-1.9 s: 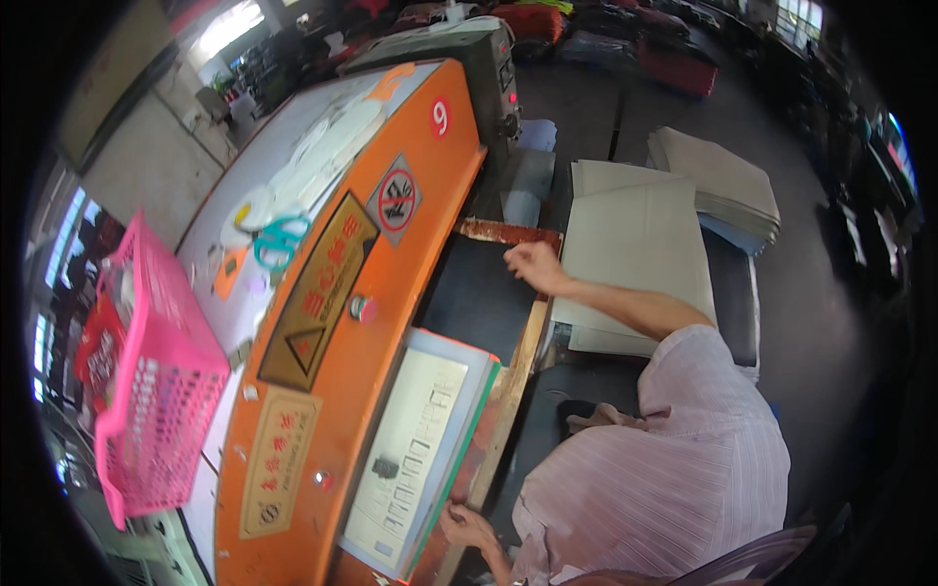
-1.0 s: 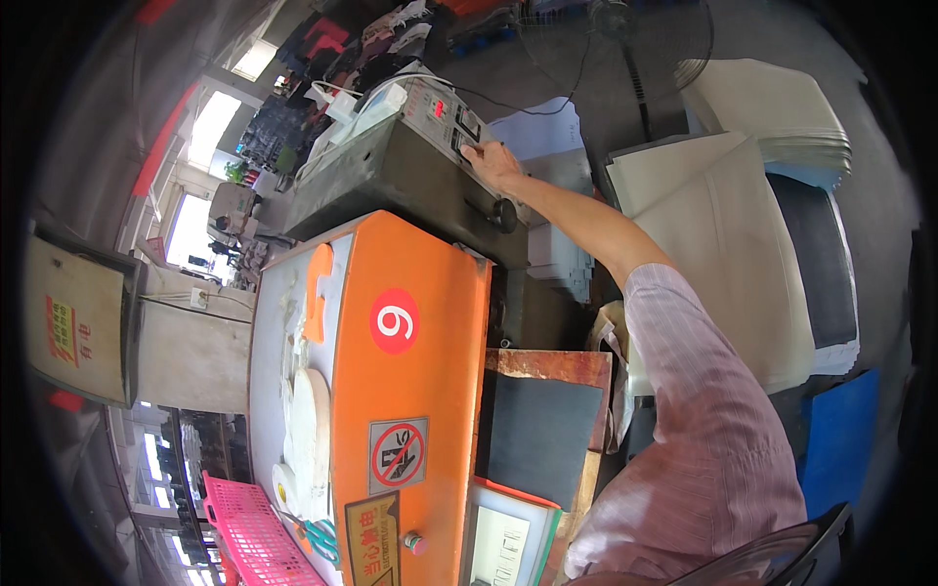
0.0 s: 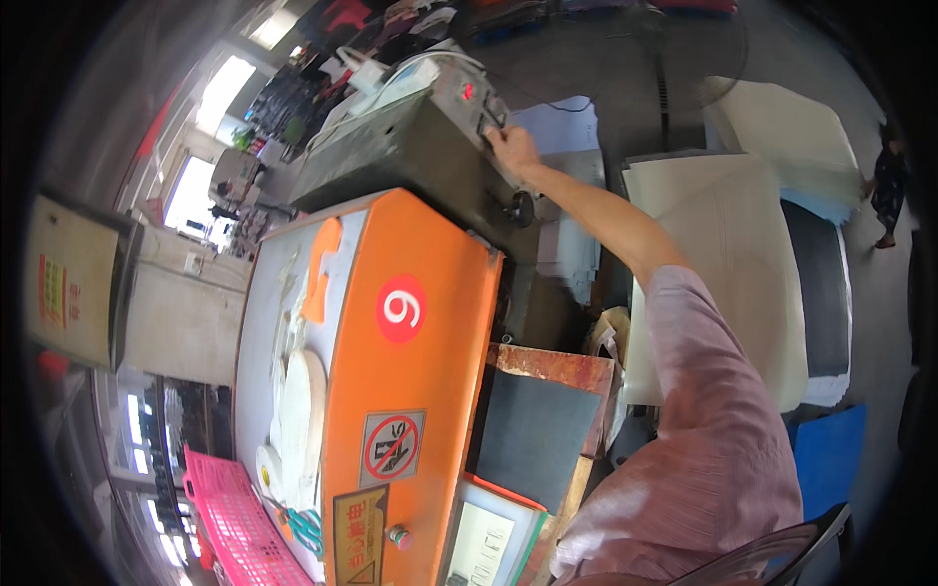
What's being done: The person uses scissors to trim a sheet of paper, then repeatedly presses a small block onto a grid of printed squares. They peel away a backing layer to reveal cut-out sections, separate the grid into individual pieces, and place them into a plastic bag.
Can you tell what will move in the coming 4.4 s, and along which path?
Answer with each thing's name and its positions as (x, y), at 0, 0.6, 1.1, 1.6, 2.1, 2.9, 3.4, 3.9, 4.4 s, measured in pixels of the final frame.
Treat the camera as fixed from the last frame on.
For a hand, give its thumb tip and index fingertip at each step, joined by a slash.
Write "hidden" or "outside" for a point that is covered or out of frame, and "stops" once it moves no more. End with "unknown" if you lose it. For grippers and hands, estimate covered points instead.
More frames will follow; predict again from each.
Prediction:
small dark cutting die block: (457, 581) (457, 581) (457, 581) (457, 581) (457, 581) (457, 581) outside (491, 584) (483, 576)
wooden sliding tray with cutting board and sheet: (490, 546) (497, 557) (485, 556) (479, 549) (477, 564) (487, 564) (505, 572) (505, 572) (511, 563)
left hand: (488, 564)/(486, 563) outside (508, 578)/(505, 574) (501, 573)/(502, 568) (501, 581)/(500, 576) (526, 584)/(521, 580) (503, 584)/(485, 577) outside/(490, 583) outside
right hand: (485, 127)/(498, 142) (524, 241)/(520, 238) (442, 530)/(443, 528) (444, 541)/(455, 535) (470, 545)/(476, 539) (541, 548)/(544, 544) (506, 583)/(491, 573) (519, 577)/(495, 570) (504, 567)/(483, 561)

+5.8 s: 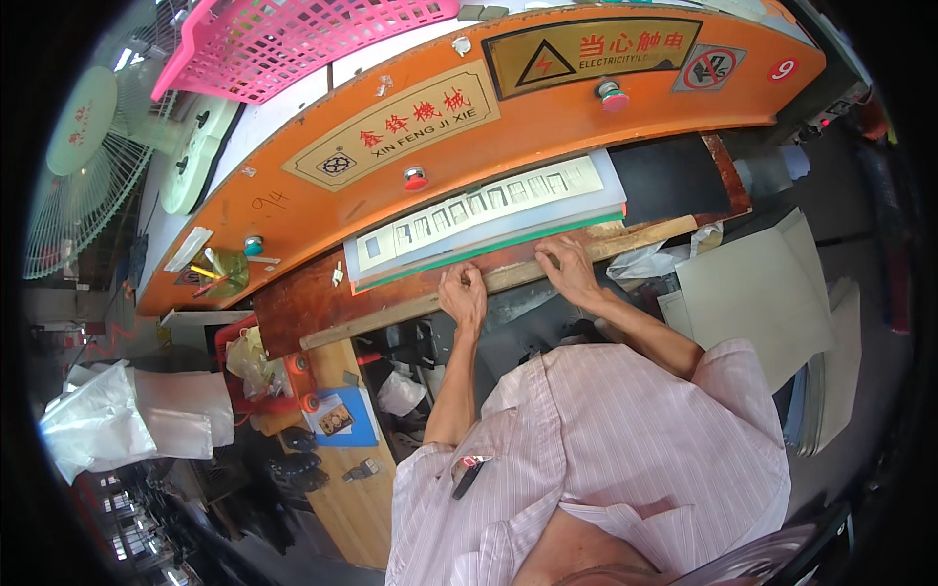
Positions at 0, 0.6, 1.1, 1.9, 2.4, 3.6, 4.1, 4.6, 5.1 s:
small dark cutting die block: hidden (470, 226) (486, 218) (475, 167) hidden (508, 194) (512, 221) (500, 162) (500, 162)
wooden sliding tray with cutting board and sheet: (484, 223) (472, 232) (472, 232) (472, 213) (472, 197) (475, 232) (475, 232) (474, 218) (479, 193)
left hand: (467, 271)/(472, 271) (466, 247)/(459, 224) (467, 254)/(459, 236) (474, 272)/(476, 265) (460, 245)/(462, 242) (487, 260)/(477, 239) (473, 320)/(475, 309) (474, 279)/(475, 272) (459, 245)/(456, 244)
right hand: (540, 258)/(541, 253) (478, 249)/(469, 222) (499, 254)/(489, 227) (557, 92)/(558, 94) (536, 219)/(540, 212) (514, 222)/(512, 201) (517, 248)/(507, 217) (542, 101)/(547, 100) (534, 202)/(537, 203)

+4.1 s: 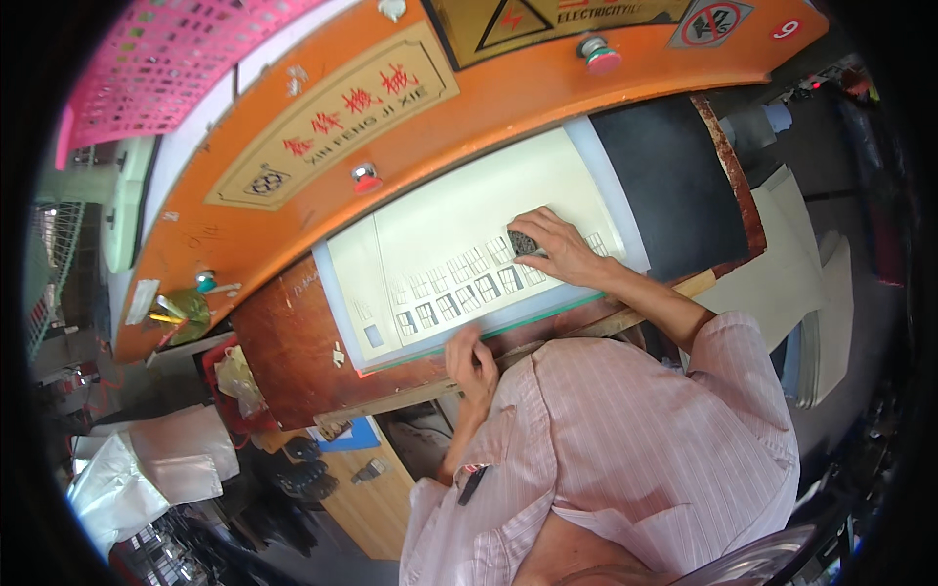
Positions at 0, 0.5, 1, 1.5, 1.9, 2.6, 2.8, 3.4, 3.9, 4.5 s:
small dark cutting die block: (522, 242) (518, 189) (518, 189) (518, 189) (518, 189) (518, 189) (537, 265) (566, 294) (564, 261) hidden
wooden sliding tray with cutting board and sheet: (476, 246) (474, 235) (484, 216) (457, 216) (480, 231) (505, 309) (505, 309) (505, 309) (512, 308) (493, 246)
left hand: (473, 341)/(475, 330) (471, 291)/(471, 281) (451, 248)/(447, 244) (447, 251)/(446, 245) (450, 247)/(449, 247) (488, 273)/(474, 244) (515, 259)/(509, 226) (527, 307)/(517, 277) (504, 378)/(509, 371) (480, 279)/(484, 274)
right hand: (523, 262)/(513, 226) (586, 105)/(592, 102) (550, 220)/(553, 219) (561, 152)/(568, 158) (530, 245)/(531, 234) (552, 257)/(559, 233) (530, 273)/(523, 235) (565, 312)/(552, 277) (556, 277)/(551, 241) (590, 127)/(592, 125)

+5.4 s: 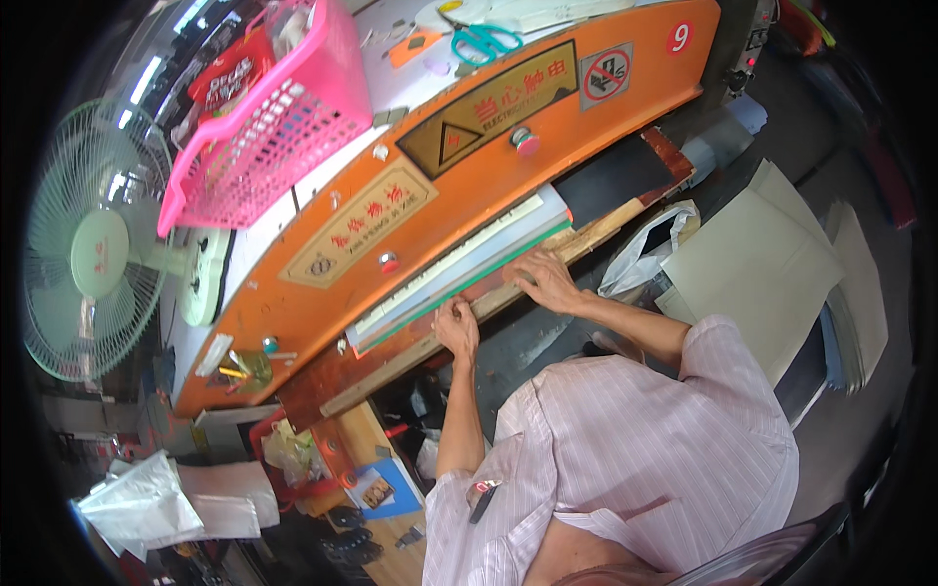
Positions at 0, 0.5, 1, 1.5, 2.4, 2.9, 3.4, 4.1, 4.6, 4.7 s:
small dark cutting die block: hidden (491, 242) (523, 278) (534, 283) hidden hidden (501, 233) (536, 246) (527, 239) (523, 232)
wooden sliding tray with cutting board and sheet: (460, 275) (468, 294) (471, 302) (471, 302) (457, 281) (453, 268) (461, 281) (461, 281) (468, 294) (469, 296)
left hand: (459, 301)/(462, 302) (479, 339)/(476, 330) (514, 308)/(503, 284) (503, 314)/(497, 293) (463, 326)/(467, 323) (450, 305)/(453, 306) (475, 332)/(470, 321) (526, 295)/(511, 271) (473, 372)/(472, 362) (476, 373)/(476, 365)
right hand: (517, 280)/(513, 272) (538, 306)/(537, 298) (522, 286)/(516, 269) (538, 298)/(523, 272) (520, 185)/(523, 182) (507, 281)/(508, 276) (530, 276)/(530, 260) (539, 261)/(532, 237) (536, 243)/(534, 220) (538, 220)/(539, 207)

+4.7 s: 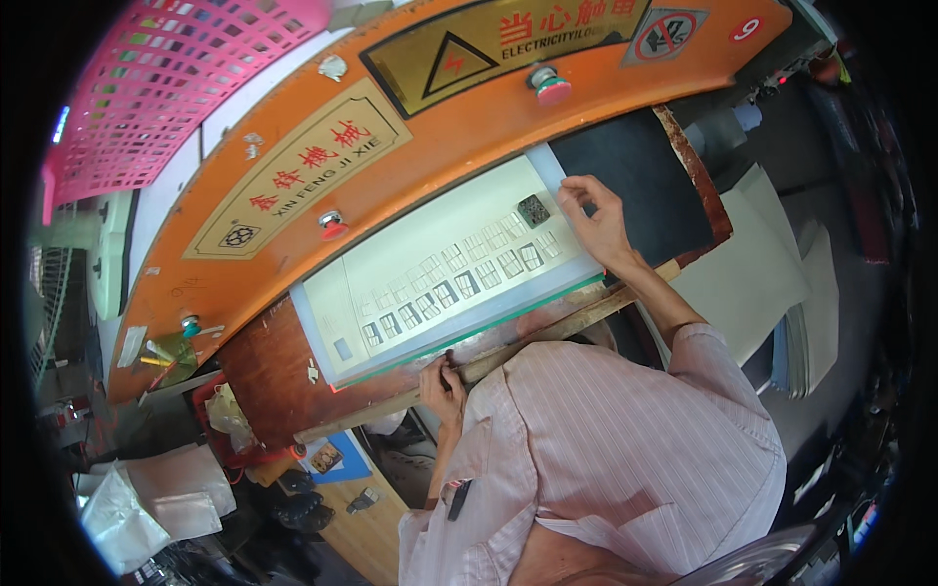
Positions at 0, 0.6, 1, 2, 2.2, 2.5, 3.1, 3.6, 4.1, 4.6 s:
small dark cutting die block: (532, 211) hidden hidden (563, 285) (562, 293) (578, 253) (343, 372) (340, 375) (333, 383) (333, 383)
wooden sliding tray with cutting board and sheet: (443, 271) (433, 252) (435, 247) (457, 306) (457, 306) (457, 306) (457, 306) (457, 306) (451, 315) (467, 305)
left hand: (443, 365)/(443, 356) (425, 308)/(427, 302) (419, 307)/(421, 301) (397, 357)/(373, 336) (399, 374)/(377, 357) (404, 375)/(381, 355) (383, 406)/(368, 390) (392, 404)/(373, 387) (411, 439)/(405, 429) (410, 419)/(411, 412)
right hand: (555, 200)/(559, 182) (567, 200)/(567, 196) (509, 290)/(511, 280) (558, 297)/(550, 267) (560, 306)/(549, 279) (589, 234)/(570, 235) (357, 374)/(347, 347) (362, 373)/(354, 345) (369, 353)/(366, 328) (701, 229)/(686, 223)

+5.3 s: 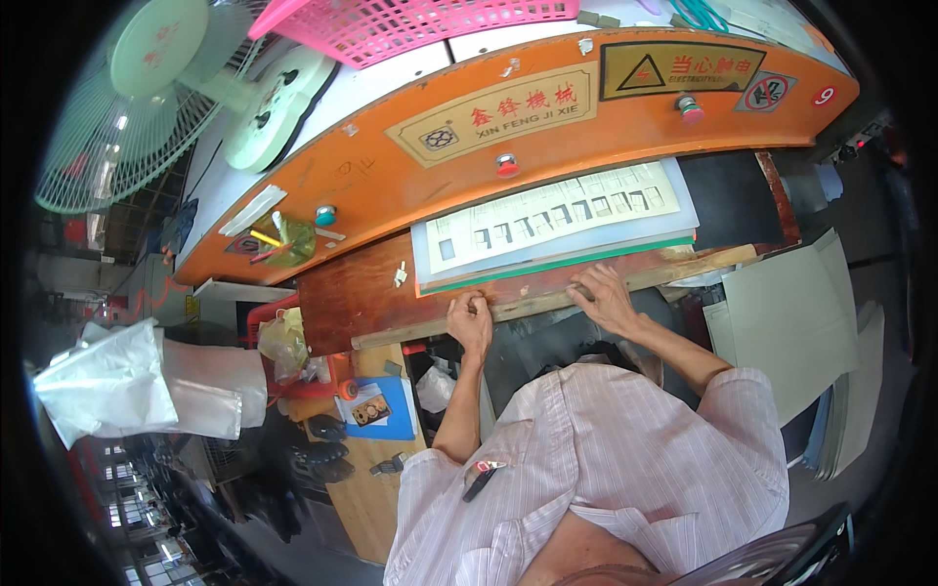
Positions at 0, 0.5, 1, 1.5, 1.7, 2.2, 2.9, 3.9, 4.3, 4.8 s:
small dark cutting die block: (435, 213) (435, 213) (443, 225) (481, 225) (481, 222) (482, 202) hidden (478, 222) (492, 221) (494, 206)
wooden sliding tray with cutting board and sheet: (545, 229) (534, 235) (517, 232) (517, 232) (517, 232) (537, 228) (555, 223) (514, 218) (514, 218) (524, 220)
left hand: (475, 298)/(478, 294) (476, 308)/(470, 298) (469, 273)/(440, 261) (466, 274)/(440, 262) (473, 300)/(462, 286) (495, 304)/(496, 296) (486, 287)/(487, 282) (478, 264)/(466, 244) (476, 271)/(467, 252) (507, 316)/(505, 300)
right hand: (572, 292)/(576, 280) (557, 272)/(562, 267) (447, 242)/(449, 233) (489, 250)/(480, 226) (487, 241)/(478, 217) (654, 106)/(651, 107) (586, 278)/(589, 272) (480, 232)/(479, 215) (500, 238)/(492, 215) (532, 203)/(531, 191)

